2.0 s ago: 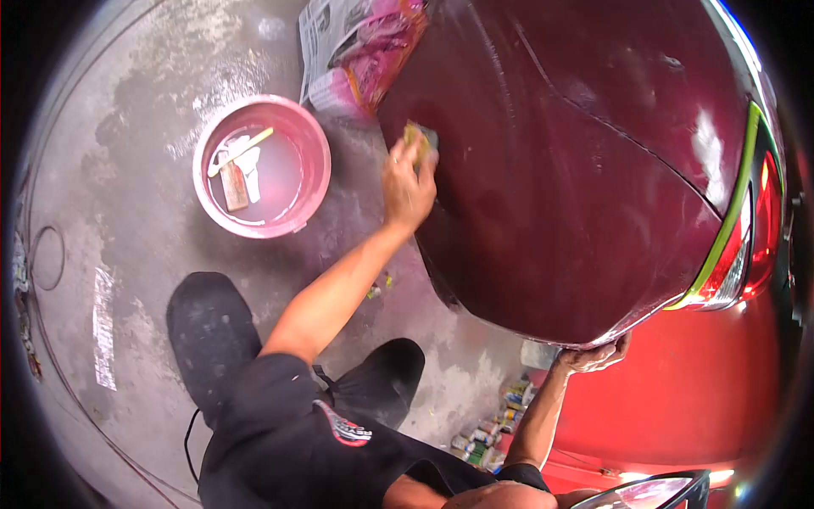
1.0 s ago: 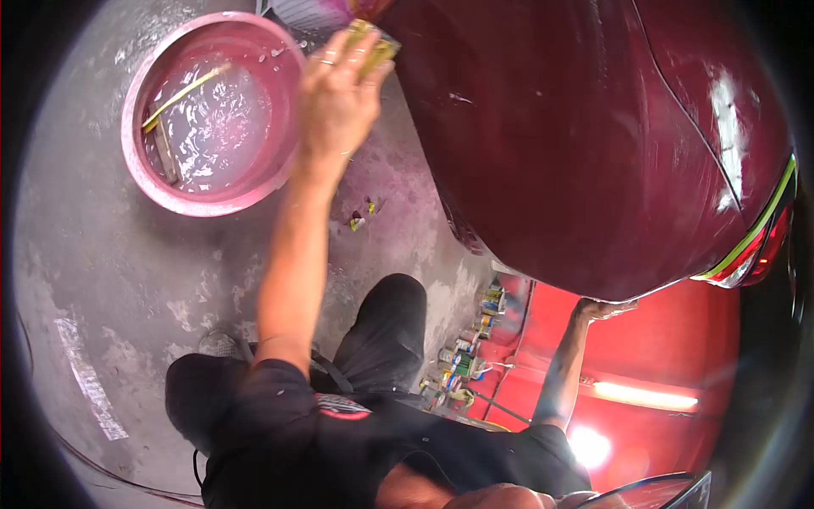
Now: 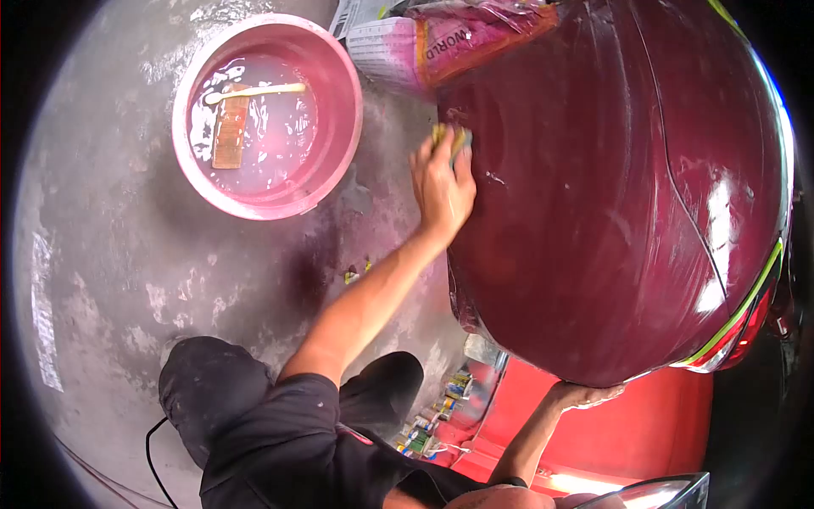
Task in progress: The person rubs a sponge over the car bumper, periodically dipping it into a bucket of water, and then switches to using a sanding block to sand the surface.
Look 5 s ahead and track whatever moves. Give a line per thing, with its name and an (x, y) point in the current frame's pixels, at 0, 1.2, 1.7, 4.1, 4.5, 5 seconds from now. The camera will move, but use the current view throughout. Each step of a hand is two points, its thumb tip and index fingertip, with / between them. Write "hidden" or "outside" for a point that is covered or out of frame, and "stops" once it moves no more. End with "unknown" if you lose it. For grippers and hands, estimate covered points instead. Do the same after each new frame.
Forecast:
yellow and grey sanding sponge: (453, 137) (514, 107) (530, 77) (643, 89) (622, 266) (665, 209)
left hand: (464, 146)/(450, 126) (525, 125)/(516, 99) (536, 100)/(529, 71) (649, 115)/(646, 91) (633, 222)/(634, 190) (659, 218)/(674, 195)
right hand: (620, 379)/(623, 358) (619, 390)/(623, 369) (620, 375)/(625, 364) (617, 385)/(624, 370) (618, 383)/(628, 372) (616, 385)/(630, 378)

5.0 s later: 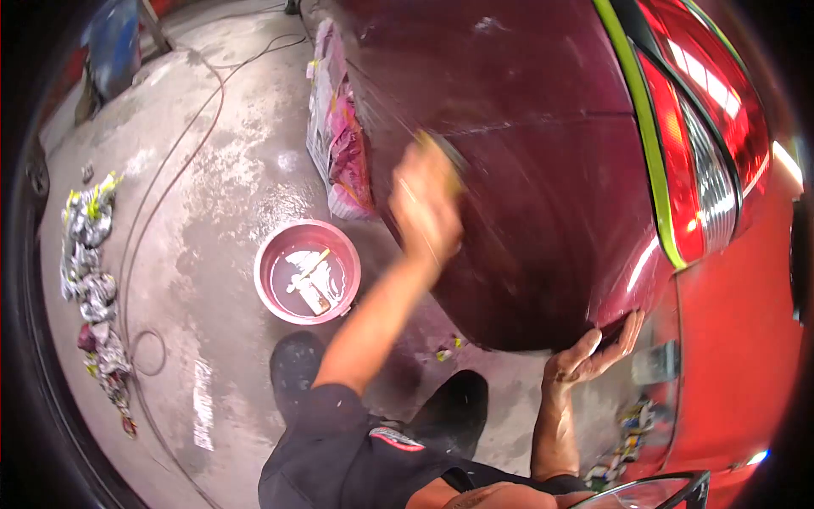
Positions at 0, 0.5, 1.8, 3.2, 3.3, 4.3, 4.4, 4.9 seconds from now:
yellow and grey sanding sponge: (440, 159) (434, 168) (380, 111) (530, 307) (425, 162) (439, 198) (417, 174) (518, 225)
left hand: (443, 169)/(434, 145) (450, 178)/(434, 155) (389, 112)/(374, 96) (516, 296)/(519, 272) (441, 180)/(433, 162) (458, 215)/(437, 193) (443, 189)/(424, 167) (525, 250)/(513, 218)

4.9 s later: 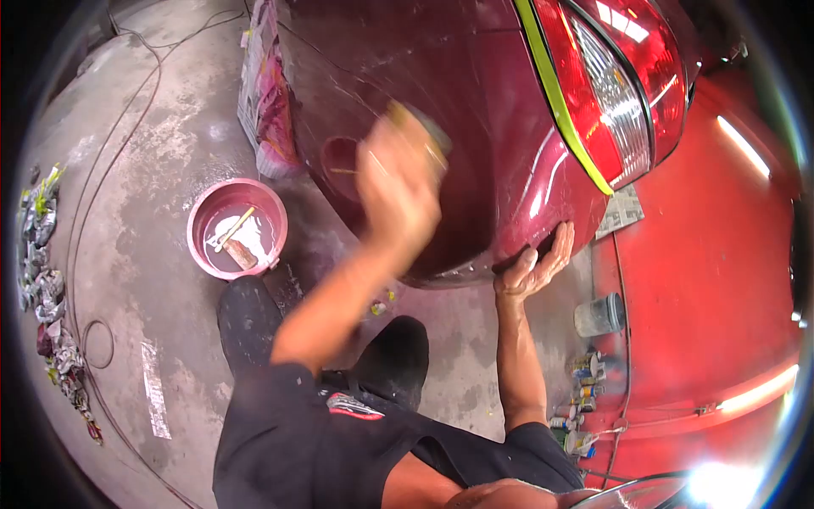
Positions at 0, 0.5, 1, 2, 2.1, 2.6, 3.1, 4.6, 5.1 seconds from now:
yellow and grey sanding sponge: (420, 132) (484, 213) (447, 102) (491, 211) (461, 152) (376, 81) (398, 147) (437, 183) (418, 146)
left hand: (428, 155)/(415, 127) (459, 195)/(463, 168) (446, 125)/(442, 90) (477, 201)/(489, 177) (440, 151)/(441, 124) (391, 105)/(379, 82) (392, 142)/(380, 115) (432, 195)/(421, 159) (410, 148)/(405, 121)

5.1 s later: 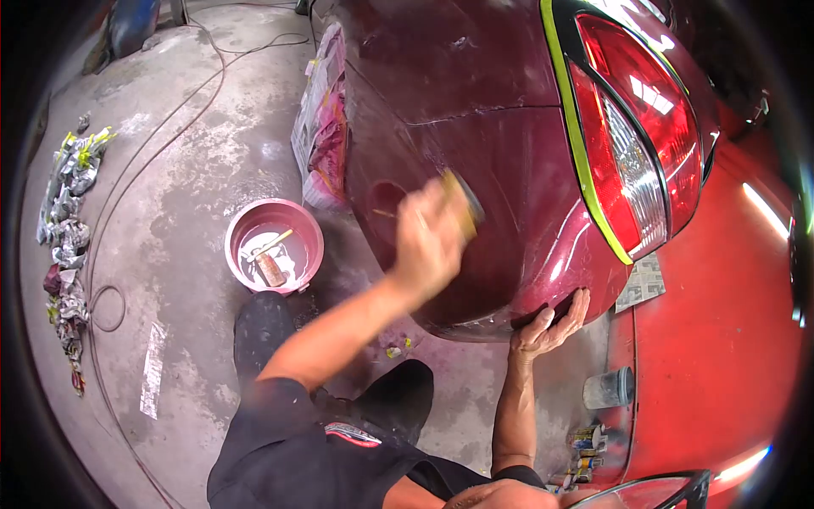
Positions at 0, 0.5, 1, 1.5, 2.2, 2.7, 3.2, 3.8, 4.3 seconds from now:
yellow and grey sanding sponge: (460, 202) (393, 120) (441, 168) (506, 271) (510, 262) (522, 112) (447, 150) (471, 266) (492, 295)
left hand: (453, 203)/(452, 178) (406, 129)/(399, 125) (450, 188)/(442, 173) (495, 261)/(505, 236) (507, 249)/(520, 225) (518, 154)/(521, 119) (455, 171)/(446, 148) (466, 275)/(477, 255) (476, 306)/(495, 290)

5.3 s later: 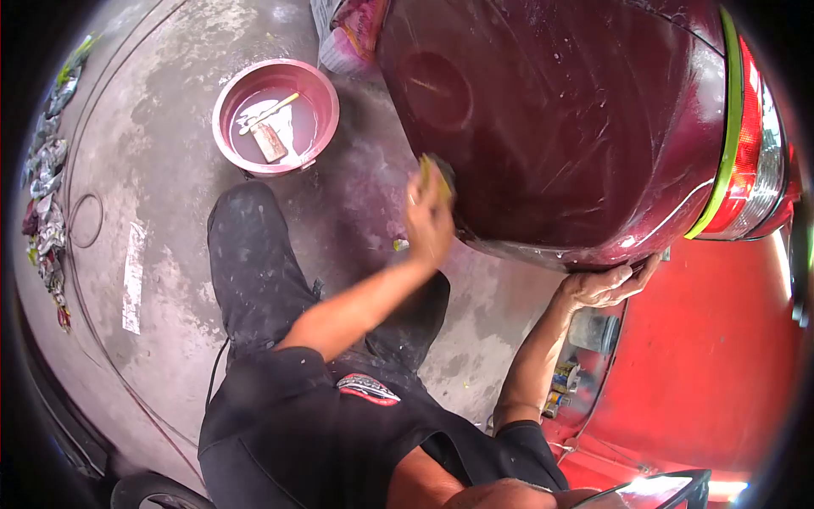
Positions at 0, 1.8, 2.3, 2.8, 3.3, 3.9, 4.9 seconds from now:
yellow and grey sanding sponge: (438, 178) (505, 203) (500, 146) (313, 85) (300, 111) (286, 143) (286, 143)
dark brown rectangular sanding block: (267, 141) (267, 141) (267, 141) hidden hidden (257, 150) outside
left hand: (441, 182)/(430, 154) (479, 157)/(488, 127) (488, 162)/(501, 129) (316, 91)/(315, 89) (260, 142)/(258, 134) (265, 156)/(255, 132) outside

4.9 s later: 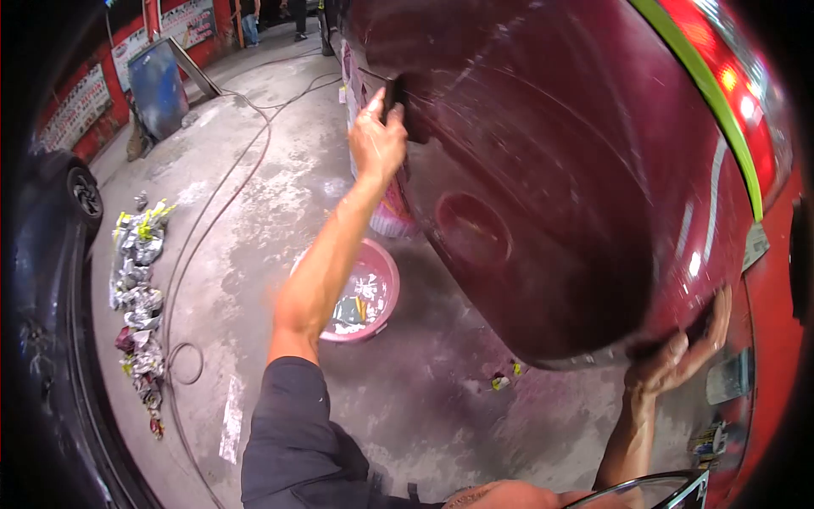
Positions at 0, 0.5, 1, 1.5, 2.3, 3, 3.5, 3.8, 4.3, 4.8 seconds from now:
dark brown rectangular sanding block: (390, 98) (683, 490) outside hidden hidden (317, 155) (348, 149) (510, 320) (322, 252) (332, 203)
left hand: (401, 101)/(385, 88) (571, 366)/(596, 338) outside (633, 348)/(693, 350) (538, 192)/(553, 138) (362, 145)/(348, 137) (388, 135)/(375, 115) (508, 318)/(521, 304) (393, 255)/(385, 233) (392, 171)/(381, 158)
right hand: (685, 332)/(724, 289) (667, 323)/(715, 293) (667, 330)/(710, 294) (687, 332)/(719, 306) (684, 333)/(721, 312) (698, 337)/(723, 297) (706, 342)/(728, 297) (701, 340)/(725, 297) (706, 334)/(729, 298) (673, 333)/(712, 307)

